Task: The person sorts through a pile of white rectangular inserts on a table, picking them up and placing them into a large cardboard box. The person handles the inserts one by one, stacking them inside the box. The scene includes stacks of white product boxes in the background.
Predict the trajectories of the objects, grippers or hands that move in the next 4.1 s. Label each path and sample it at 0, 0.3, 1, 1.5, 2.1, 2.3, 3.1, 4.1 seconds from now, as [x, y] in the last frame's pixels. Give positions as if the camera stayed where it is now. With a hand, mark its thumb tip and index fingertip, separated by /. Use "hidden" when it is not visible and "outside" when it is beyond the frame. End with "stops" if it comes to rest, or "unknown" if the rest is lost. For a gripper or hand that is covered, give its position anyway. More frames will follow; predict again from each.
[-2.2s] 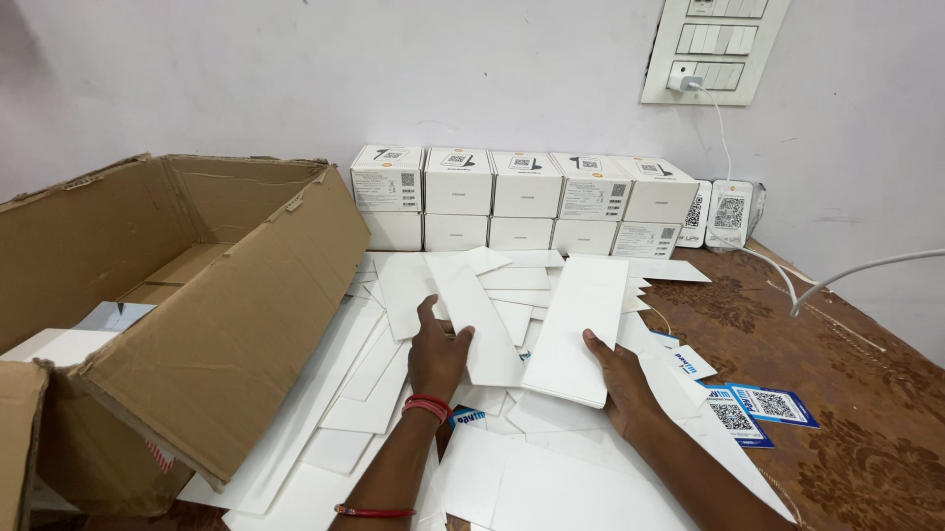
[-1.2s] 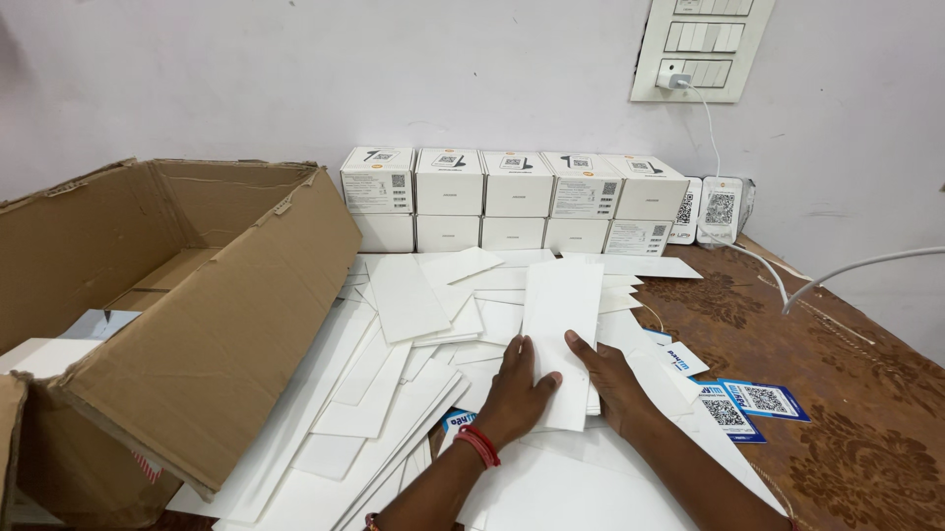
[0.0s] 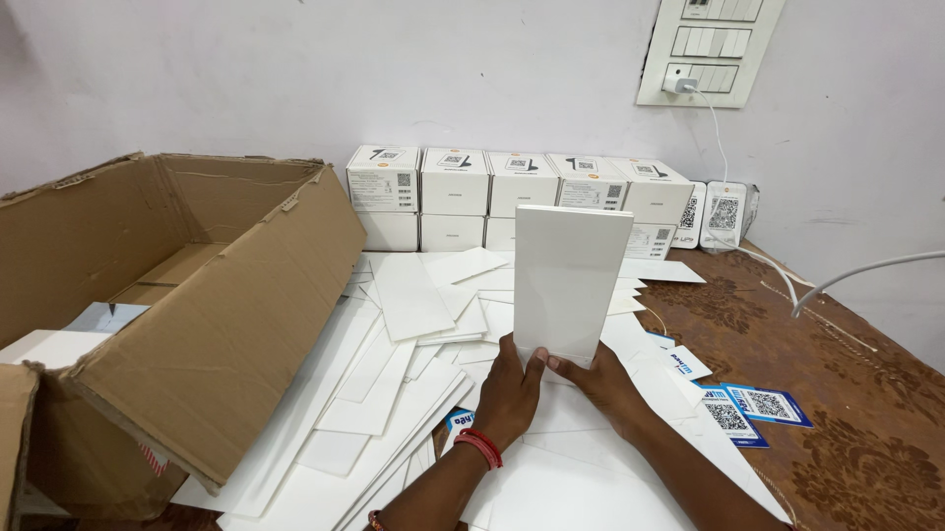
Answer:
stack of white inserts: [567, 289] [575, 288] [532, 298] [162, 93] [84, 215] [121, 252] [121, 313] [72, 345]
left hand: [543, 350]/[520, 331] [541, 347]/[519, 324] [532, 371]/[503, 340] [297, 151]/[289, 135] [123, 235]/[129, 247] [145, 261]/[153, 267] [166, 319]/[148, 321] [296, 148]/[279, 155]
right hand: [547, 359]/[561, 339] [549, 359]/[558, 349] [549, 359]/[559, 350] [372, 185]/[386, 169] [166, 258]/[180, 243] [155, 250]/[162, 223] [138, 239]/[152, 239] [323, 268]/[317, 249]

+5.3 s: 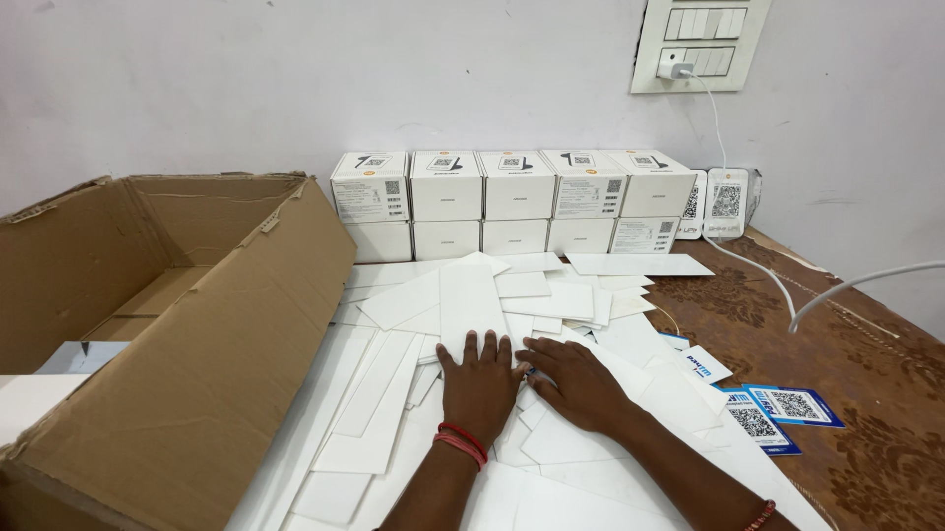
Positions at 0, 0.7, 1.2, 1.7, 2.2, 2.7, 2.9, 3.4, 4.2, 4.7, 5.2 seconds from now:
white rectangular insert: [471, 310] [560, 322] [578, 352] [625, 329] [621, 328] [615, 328] [644, 318] stops
white rectangular insert: hidden hidden hidden hidden hidden [557, 453] [555, 428] [565, 447] [542, 447] [549, 447] [550, 439]
left hand: [524, 367]/[503, 338] [498, 323]/[520, 320] [619, 447]/[618, 393] [637, 485]/[616, 463] outside/[643, 451] [581, 422]/[558, 379] [595, 436]/[565, 379] [602, 445]/[562, 393] [571, 400]/[525, 369] [567, 410]/[544, 389] [588, 446]/[559, 378]
right hand: [530, 382]/[523, 354] [564, 333]/[569, 308] [594, 333]/[594, 350] [628, 335]/[635, 321] [630, 330]/[631, 315] [632, 326]/[632, 313] [656, 320]/[656, 310] [658, 323]/[657, 314] [656, 324]/[656, 313] stops

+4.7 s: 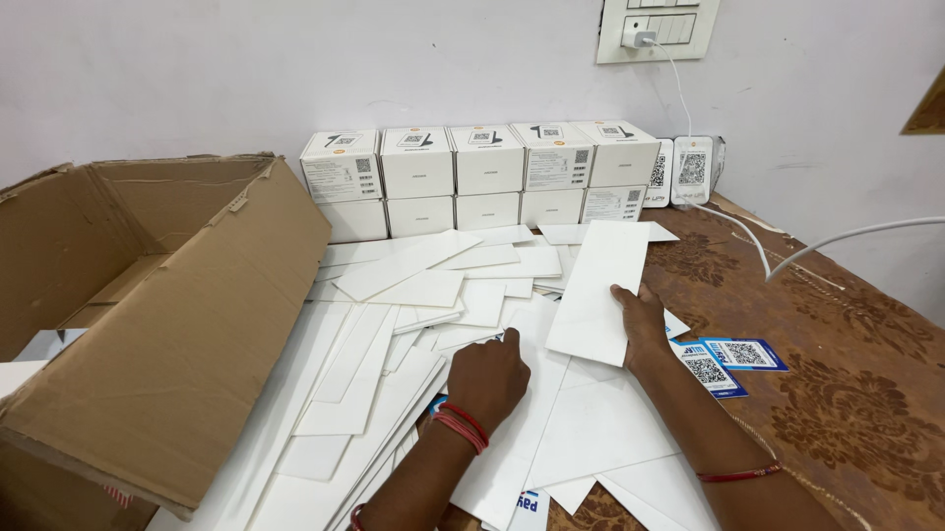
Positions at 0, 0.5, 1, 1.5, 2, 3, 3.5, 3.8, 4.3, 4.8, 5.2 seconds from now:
white rectangular insert: [600, 291] [597, 287] [556, 273] [446, 295] hidden hidden hidden hidden hidden hidden hidden
white rectangular insert: [515, 409] [514, 400] [472, 331] [511, 323] [510, 331] [455, 322] [458, 327] [461, 327] [465, 331] stops
white rectangular insert: hidden hidden hidden hidden hidden [601, 395] [601, 395] [599, 391] [596, 393] [592, 403] [588, 364]
left hand: [530, 374]/[509, 355] [548, 403]/[521, 344] [447, 287]/[438, 280] [428, 290]/[440, 303] [493, 300]/[486, 297] [405, 288]/[425, 292] [418, 291]/[426, 299] [424, 291]/[431, 299] [427, 292]/[433, 302] stops
right hand: [613, 290]/[613, 282] [609, 286]/[607, 281] [571, 273]/[567, 268] [531, 310]/[527, 310] [535, 307]/[519, 316] [577, 319]/[597, 312] [553, 370]/[565, 328] [541, 397]/[537, 326] [544, 401]/[534, 330] [534, 383]/[536, 314] [589, 305]/[586, 293]

